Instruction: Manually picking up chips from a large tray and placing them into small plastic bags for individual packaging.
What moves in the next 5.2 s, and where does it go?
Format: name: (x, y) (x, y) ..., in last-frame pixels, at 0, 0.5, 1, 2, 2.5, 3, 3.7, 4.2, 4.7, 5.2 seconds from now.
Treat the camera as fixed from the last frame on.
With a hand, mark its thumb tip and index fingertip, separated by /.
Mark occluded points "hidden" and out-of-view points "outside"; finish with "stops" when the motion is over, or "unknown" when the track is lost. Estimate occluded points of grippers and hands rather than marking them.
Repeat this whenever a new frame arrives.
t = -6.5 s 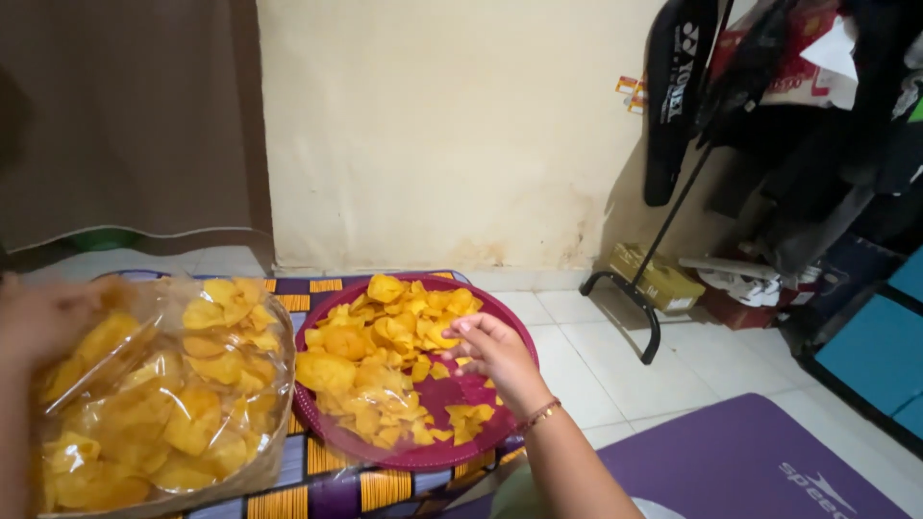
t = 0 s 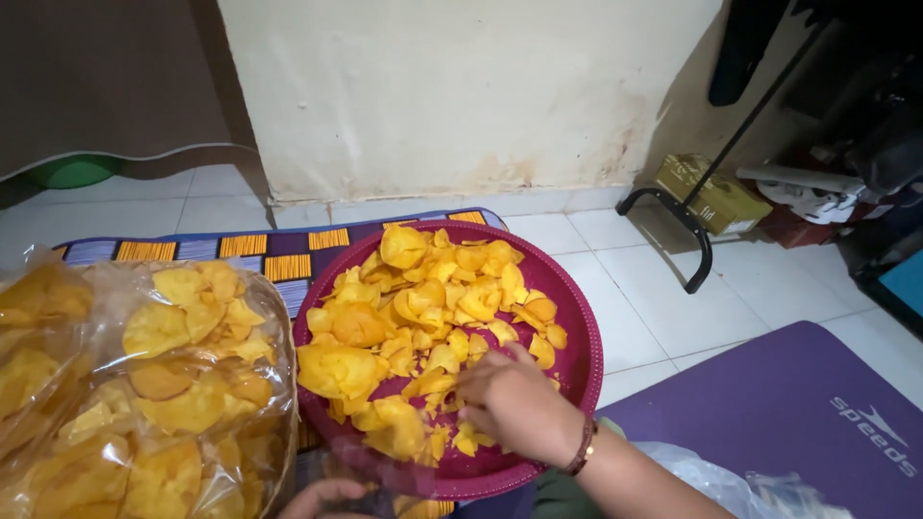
small clear plastic bag: hidden hidden (414, 488) hidden hidden (353, 429) (383, 452) (366, 439) (351, 427) (373, 447)
small yellow chip: hidden (460, 427) (430, 494) hidden hidden hidden hidden hidden hidden hidden
round yellow chip: hidden hidden hidden hidden hidden (499, 374) (463, 411) (393, 449) (349, 473) (381, 482)
large oval yellow chip: hidden hidden hidden hidden hidden hidden hidden hidden (484, 319) (447, 384)
right hand: (458, 423)/(456, 410) (490, 419)/(478, 418) (455, 475)/(440, 466) (432, 387)/(421, 375) (466, 464)/(429, 449) (486, 381)/(487, 376) (457, 402)/(451, 400) (474, 381)/(445, 336) (504, 327)/(492, 303) (483, 362)/(477, 340)

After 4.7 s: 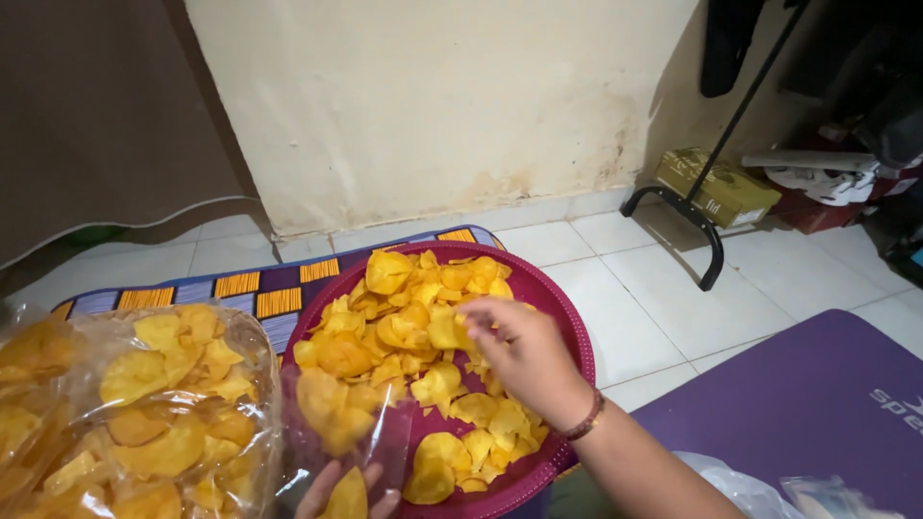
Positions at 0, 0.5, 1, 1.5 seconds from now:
small clear plastic bag: (346, 450) (361, 468) (364, 477) (356, 485)
round yellow chip: (346, 497) (370, 504) hidden hidden
large oval yellow chip: (453, 329) (415, 397) (367, 479) (346, 504)
left hand: (342, 499)/(337, 463) (318, 432)/(385, 416) (396, 454)/(419, 471) (359, 425)/(420, 420)
right hand: (474, 335)/(459, 312) (450, 372)/(443, 350) (403, 440)/(400, 423) (413, 431)/(402, 433)

